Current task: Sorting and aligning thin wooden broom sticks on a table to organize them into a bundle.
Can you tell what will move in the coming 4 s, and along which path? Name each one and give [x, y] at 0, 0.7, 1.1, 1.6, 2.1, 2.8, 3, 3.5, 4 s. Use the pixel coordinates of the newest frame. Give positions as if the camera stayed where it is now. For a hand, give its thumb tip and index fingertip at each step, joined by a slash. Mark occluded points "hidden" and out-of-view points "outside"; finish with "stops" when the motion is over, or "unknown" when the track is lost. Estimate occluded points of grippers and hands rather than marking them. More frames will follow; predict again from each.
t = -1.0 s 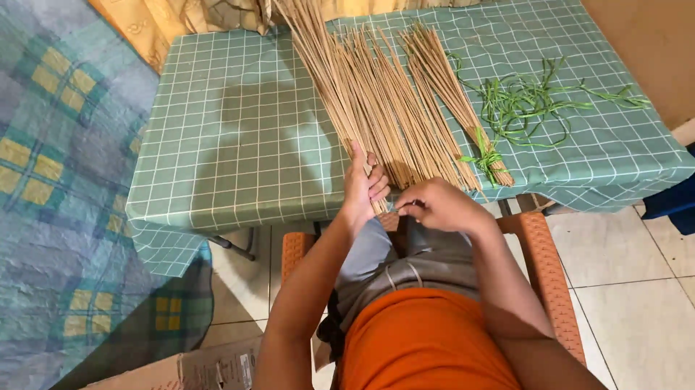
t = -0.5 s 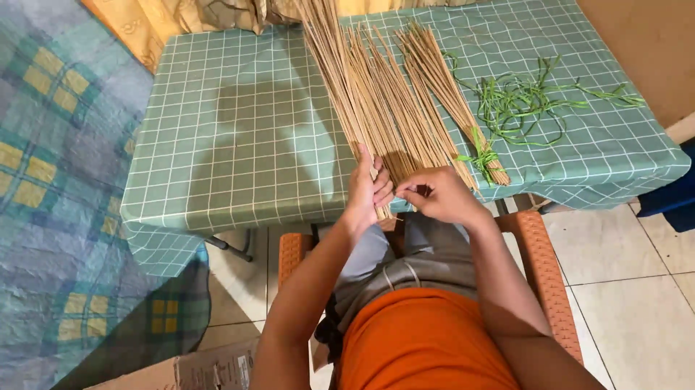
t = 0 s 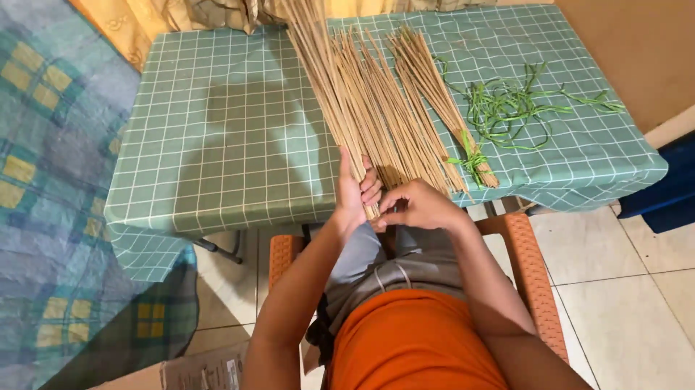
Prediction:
untied bundle of thin wooden sticks: [331, 100] [324, 98] [382, 90] [401, 95] [352, 93] [364, 110] [357, 121] [336, 119] [326, 110]
loose green plastic string: [508, 107] [508, 107] [508, 107] [508, 107] [508, 107] [508, 107] [508, 107] [529, 103] [509, 104]
left hand: [338, 147]/[368, 166] [341, 146]/[363, 166] [403, 177]/[389, 198] [419, 190]/[402, 195] [416, 183]/[409, 207] [398, 187]/[389, 209] [390, 184]/[381, 207] [380, 170]/[377, 192] [382, 172]/[381, 189]
right hand: [379, 226]/[378, 215] [383, 221]/[376, 217] [381, 151]/[409, 111] [381, 105]/[368, 92] [346, 130]/[335, 117] [482, 99]/[484, 87] [503, 143]/[504, 133] [529, 119]/[530, 119] [494, 101]/[497, 94]

